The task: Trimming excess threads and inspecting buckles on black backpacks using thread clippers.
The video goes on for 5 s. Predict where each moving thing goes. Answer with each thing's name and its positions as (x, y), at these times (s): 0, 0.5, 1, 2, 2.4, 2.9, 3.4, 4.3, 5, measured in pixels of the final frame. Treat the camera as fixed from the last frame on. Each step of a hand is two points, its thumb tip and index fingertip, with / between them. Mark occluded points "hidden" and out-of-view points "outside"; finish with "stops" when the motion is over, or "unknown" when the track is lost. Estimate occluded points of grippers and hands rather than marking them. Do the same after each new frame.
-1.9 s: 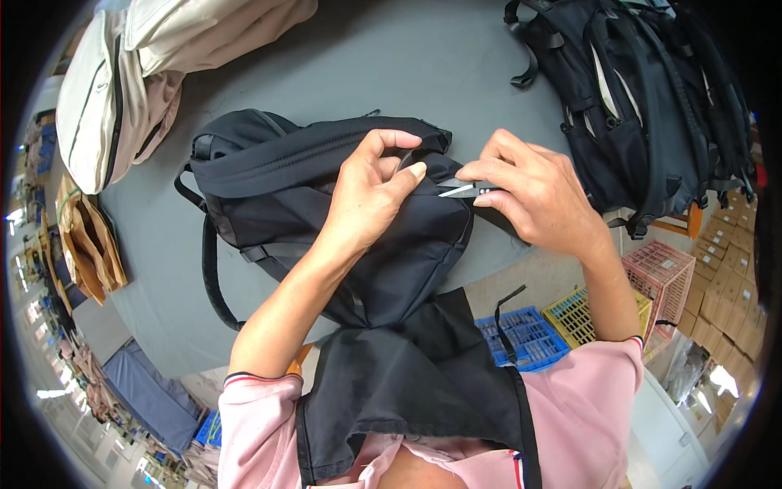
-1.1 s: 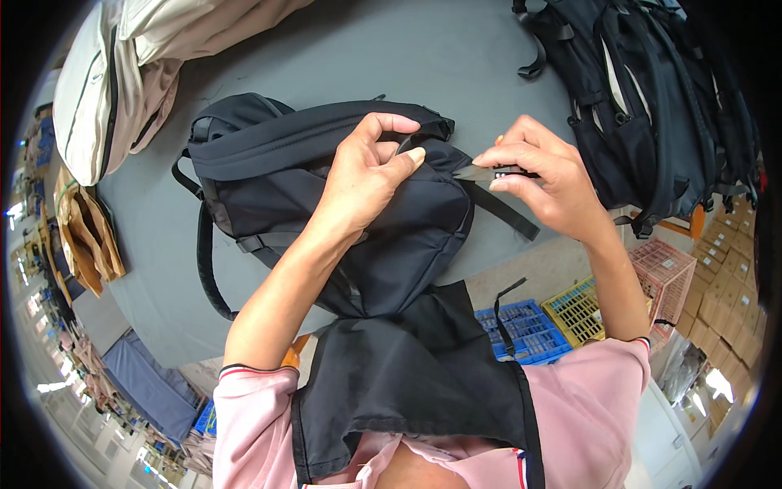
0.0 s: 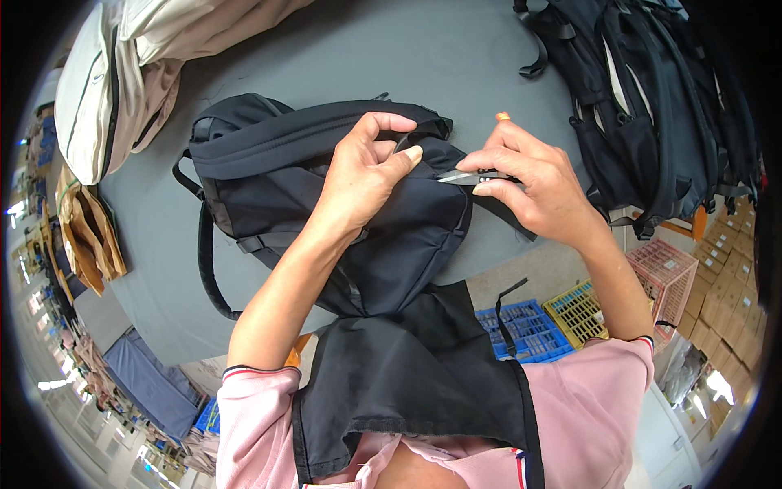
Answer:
black backpack: (330, 202) (331, 200) (331, 198) (296, 210) (300, 213) (296, 240) (293, 251) (295, 237) (295, 239)
black thread clippers with orange cord: (477, 177) (480, 175) (482, 180) (412, 212) (463, 183) (469, 201) (469, 238) (446, 242) (466, 234)
left hand: (416, 152)/(409, 129) (417, 152)/(410, 129) (415, 146)/(409, 124) (316, 179)/(311, 165) (317, 185)/(313, 166) (398, 253)/(381, 234) (397, 265)/(406, 240) (407, 258)/(395, 272) (406, 262)/(407, 263)
right hand: (482, 183)/(472, 165) (482, 184)/(474, 163) (479, 195)/(475, 180) (392, 214)/(408, 208) (447, 174)/(434, 159) (425, 219)/(427, 212) (447, 239)/(454, 210) (444, 247)/(446, 228) (459, 241)/(461, 219)

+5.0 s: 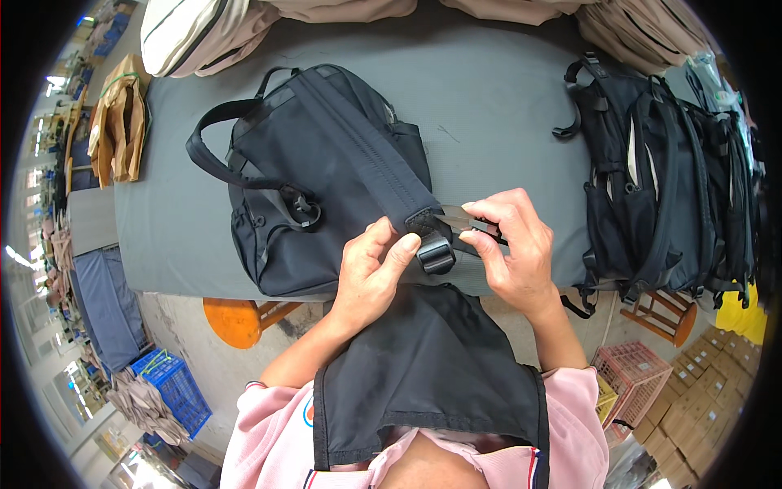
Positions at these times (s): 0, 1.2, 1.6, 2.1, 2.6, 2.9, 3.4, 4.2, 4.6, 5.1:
black thread clippers with orange cord: (473, 224) (466, 233) (476, 251) (480, 233) (475, 232) (477, 233) (475, 231) (478, 232) (490, 224) (480, 232)
left hand: (413, 236)/(412, 242) (438, 229)/(438, 215) (434, 232)/(443, 214) (437, 230)/(442, 209) (444, 231)/(446, 214) (446, 230)/(447, 211) (442, 234)/(444, 217) (434, 237)/(440, 221) stops
right hand: (465, 230)/(474, 206) (456, 245)/(472, 215) (454, 255)/(479, 232) (469, 239)/(482, 215) (463, 240)/(479, 219) (466, 240)/(483, 218) (465, 242)/(477, 218) (472, 237)/(479, 217) (479, 229)/(483, 210) (477, 240)/(485, 216)

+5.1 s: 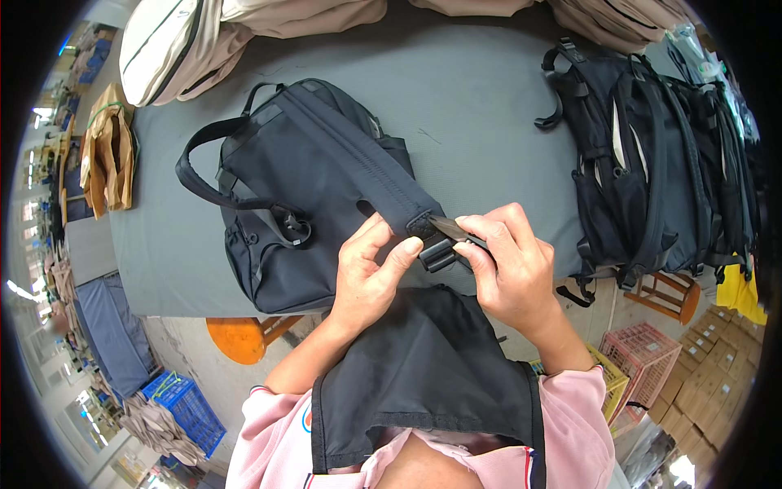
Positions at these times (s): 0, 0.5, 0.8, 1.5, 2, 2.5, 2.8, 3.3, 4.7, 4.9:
black thread clippers with orange cord: (463, 236) (461, 238) (487, 235) (466, 236) (473, 244) (467, 243) (463, 240) (463, 243) (456, 197) (431, 183)
left hand: (418, 241)/(422, 224) (421, 241)/(422, 223) (421, 242)/(427, 229) (421, 246)/(425, 230) (424, 245)/(423, 237) (416, 242)/(417, 222) (417, 245)/(422, 226) (415, 252)/(421, 230) (390, 251)/(419, 238) (400, 243)/(432, 254)
right hand: (461, 244)/(467, 220) (449, 245)/(458, 223) (476, 242)/(485, 219) (462, 241)/(464, 220) (467, 245)/(471, 226) (460, 245)/(467, 221) (453, 243)/(459, 219) (460, 246)/(463, 224) (454, 209)/(453, 192) (410, 190)/(401, 189)

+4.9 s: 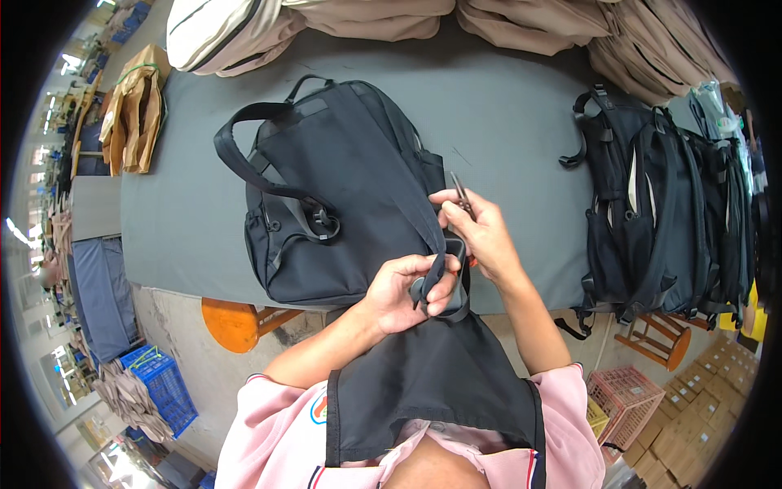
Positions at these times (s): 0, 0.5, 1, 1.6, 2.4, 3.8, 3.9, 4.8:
black backpack: (342, 196) (342, 196) (346, 201) (349, 199) (347, 195) (365, 202) stops
black thread clippers with orange cord: (464, 199) (433, 217) (447, 217) (477, 217) (475, 248) (463, 283) (439, 294) (442, 284)
left hand: (428, 251)/(458, 265) (428, 269)/(447, 270) (426, 303)/(447, 294) (429, 280)/(420, 255) (445, 280)/(430, 232) (403, 218)/(390, 211) (401, 210)/(387, 209) (363, 190)/(365, 168)
right hand: (445, 203)/(434, 201) (419, 220)/(410, 218) (457, 202)/(408, 226) (441, 226)/(456, 221) (468, 257)/(471, 227) (448, 288)/(450, 272) (429, 301)/(433, 286) (441, 293)/(445, 281)

